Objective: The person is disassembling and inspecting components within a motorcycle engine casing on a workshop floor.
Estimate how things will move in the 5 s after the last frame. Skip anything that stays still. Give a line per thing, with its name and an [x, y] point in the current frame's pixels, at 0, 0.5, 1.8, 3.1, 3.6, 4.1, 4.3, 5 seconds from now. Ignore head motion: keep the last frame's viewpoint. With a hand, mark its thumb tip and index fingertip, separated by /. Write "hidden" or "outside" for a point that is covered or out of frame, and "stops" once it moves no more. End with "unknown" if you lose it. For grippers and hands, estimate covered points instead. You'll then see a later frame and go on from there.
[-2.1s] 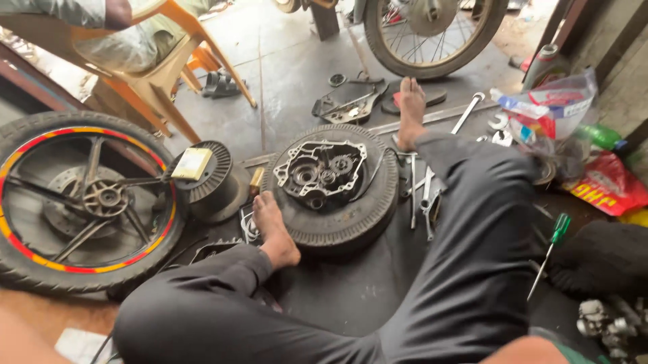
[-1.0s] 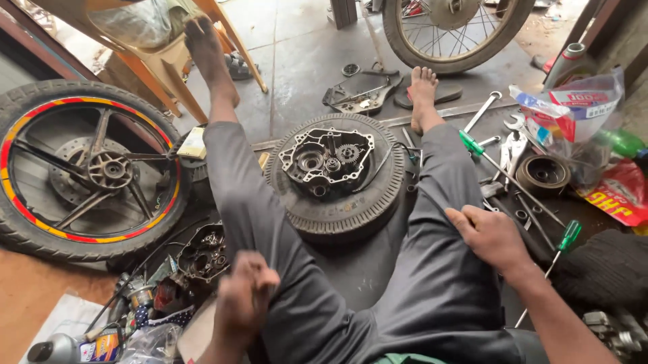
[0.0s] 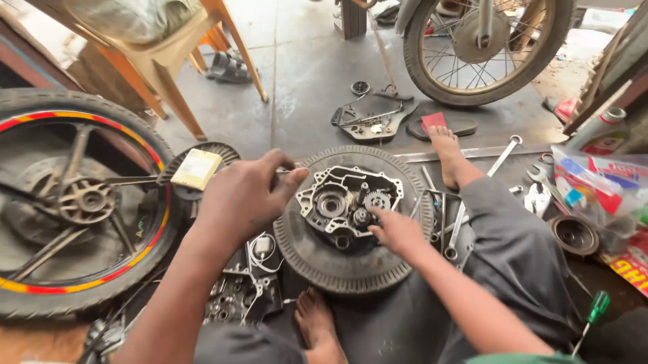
large flat steel gear: [378, 201] [378, 201] [390, 204] [381, 346] stops
left hand: [305, 172]/[289, 167] [341, 192]/[330, 186] [356, 212]/[359, 201] [347, 226]/[340, 213] [345, 231]/[336, 221] [340, 231]/[331, 221] stops
right hand: [373, 232]/[373, 210] [375, 234]/[374, 226] [394, 181]/[377, 200] [394, 336]/[397, 331] [389, 340]/[392, 334] [381, 344]/[388, 341] [386, 336]/[392, 331] [398, 222]/[392, 196]

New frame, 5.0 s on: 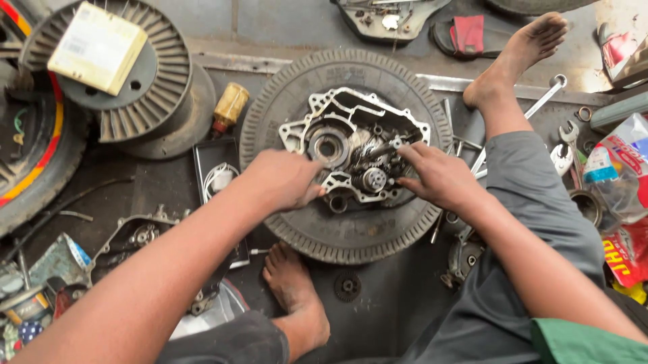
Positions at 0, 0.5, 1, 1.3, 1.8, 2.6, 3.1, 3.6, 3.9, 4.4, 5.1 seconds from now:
steel shaft with gears: [383, 151] [381, 150] [377, 148] [362, 149] [371, 143] [371, 142] [367, 147] [365, 147] [366, 146] [367, 144] [369, 134]
left hand: [321, 193]/[310, 175] [325, 189]/[316, 173] [329, 180]/[318, 169] [334, 181]/[338, 158] [335, 186]/[343, 158] [348, 173]/[345, 160] [347, 175]/[342, 162] [343, 176]/[342, 163] [339, 169]/[345, 162] [342, 170]/[348, 158] [342, 159]/[350, 139]
right hand: [402, 183]/[401, 146] [404, 177]/[401, 149] [394, 162]/[393, 131] [370, 152]/[370, 134] [376, 141]/[372, 135] [377, 135]/[373, 131] [371, 145]/[368, 134] [368, 149]/[367, 134] [366, 148]/[366, 134] [369, 148]/[369, 135] [370, 134]/[369, 122]

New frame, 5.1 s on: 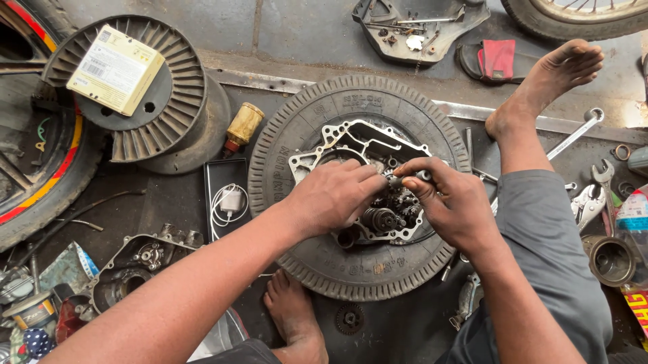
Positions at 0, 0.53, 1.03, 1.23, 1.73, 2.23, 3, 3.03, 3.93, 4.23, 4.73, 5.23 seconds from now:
steel shaft with gears: [402, 182] [405, 223] [377, 310] [369, 315] [407, 330] [423, 329] [430, 337] [433, 339] [408, 334] [419, 325] [388, 321] [380, 318]
small steel ring: hidden hidden hidden hidden hidden hidden hidden hidden [370, 310] [331, 336] [328, 308] [338, 221]
left hand: [369, 203]/[381, 185] [414, 200]/[398, 197] [400, 252]/[380, 269] [392, 279]/[387, 273] [381, 329]/[399, 314] [411, 360]/[411, 308] [408, 359]/[414, 310] [408, 362]/[416, 311] [344, 321]/[363, 303] outside/[324, 334] [330, 316]/[333, 311] [339, 214]/[329, 225]
right hand: [403, 183]/[403, 169] [451, 162]/[425, 173] [381, 278]/[372, 278] [383, 277]/[374, 280] [398, 269]/[386, 274] [409, 269]/[398, 272] [415, 268]/[405, 275] [417, 267]/[407, 274] [415, 272]/[400, 275] [430, 266]/[413, 267] [425, 284]/[408, 282] [402, 273]/[393, 279]

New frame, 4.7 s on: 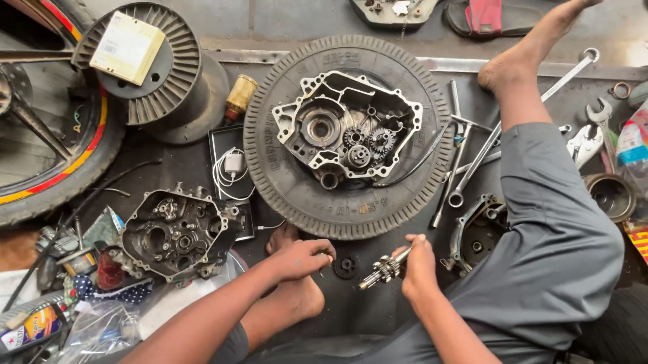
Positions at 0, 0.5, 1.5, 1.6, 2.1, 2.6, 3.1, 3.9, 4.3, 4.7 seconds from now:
steel shaft with gears: [386, 268] [384, 271] [355, 258] stops
small steel ring: [326, 255] [317, 161] hidden hidden hidden hidden hidden hidden hidden hidden
small dark steel gear: [354, 138] [354, 138] hidden hidden [380, 123] [370, 127] [375, 127] [385, 121] [386, 134] [387, 146]
left hand: [327, 261]/[331, 259] [315, 153]/[310, 167] [322, 247]/[317, 253] [324, 245]/[316, 250] [325, 243]/[317, 250] stops
right hand: [423, 234]/[408, 235] [404, 231]/[396, 237] [345, 135]/[363, 111] [358, 157]/[377, 129] [387, 129]/[394, 123] [371, 125]/[389, 126] [378, 150]/[385, 123] [406, 105]/[385, 105] [388, 116]/[383, 106] [383, 115]/[385, 117]

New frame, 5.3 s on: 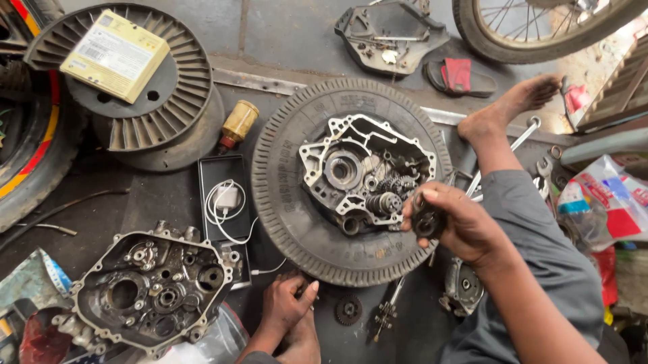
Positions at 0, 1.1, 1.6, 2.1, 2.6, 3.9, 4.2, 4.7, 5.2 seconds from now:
small dark steel gear: [427, 218] [325, 303] [329, 309] [335, 301] stops
left hand: [317, 285]/[303, 292] [311, 283]/[295, 294] [309, 284]/[296, 292] [309, 284]/[296, 293] [293, 288]/[278, 288] [295, 283]/[290, 271] [294, 280]/[290, 270] [292, 285]/[285, 278] [290, 280]/[285, 268]
right hand: [428, 192]/[416, 199] [325, 304]/[317, 299] [331, 299]/[324, 293] [340, 299]/[335, 295] [370, 300]/[360, 303] [410, 203]/[385, 163] [411, 200]/[384, 167] [412, 195]/[384, 164] [381, 213]/[366, 183]

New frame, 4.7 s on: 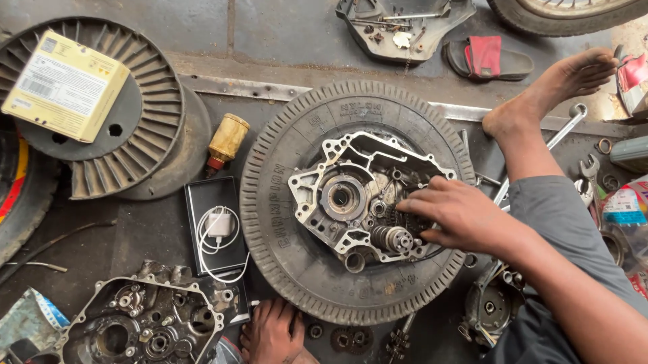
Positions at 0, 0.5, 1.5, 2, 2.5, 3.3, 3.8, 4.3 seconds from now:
left hand: [299, 317]/[293, 308] [297, 314]/[291, 299] [359, 257]/[363, 228] unknown
right hand: [429, 238]/[394, 201] [391, 262]/[372, 228] [411, 266]/[382, 251] [483, 261]/[480, 235] [596, 316]/[554, 277] [621, 237]/[575, 219] [579, 207]/[547, 201] [589, 201]/[565, 174]

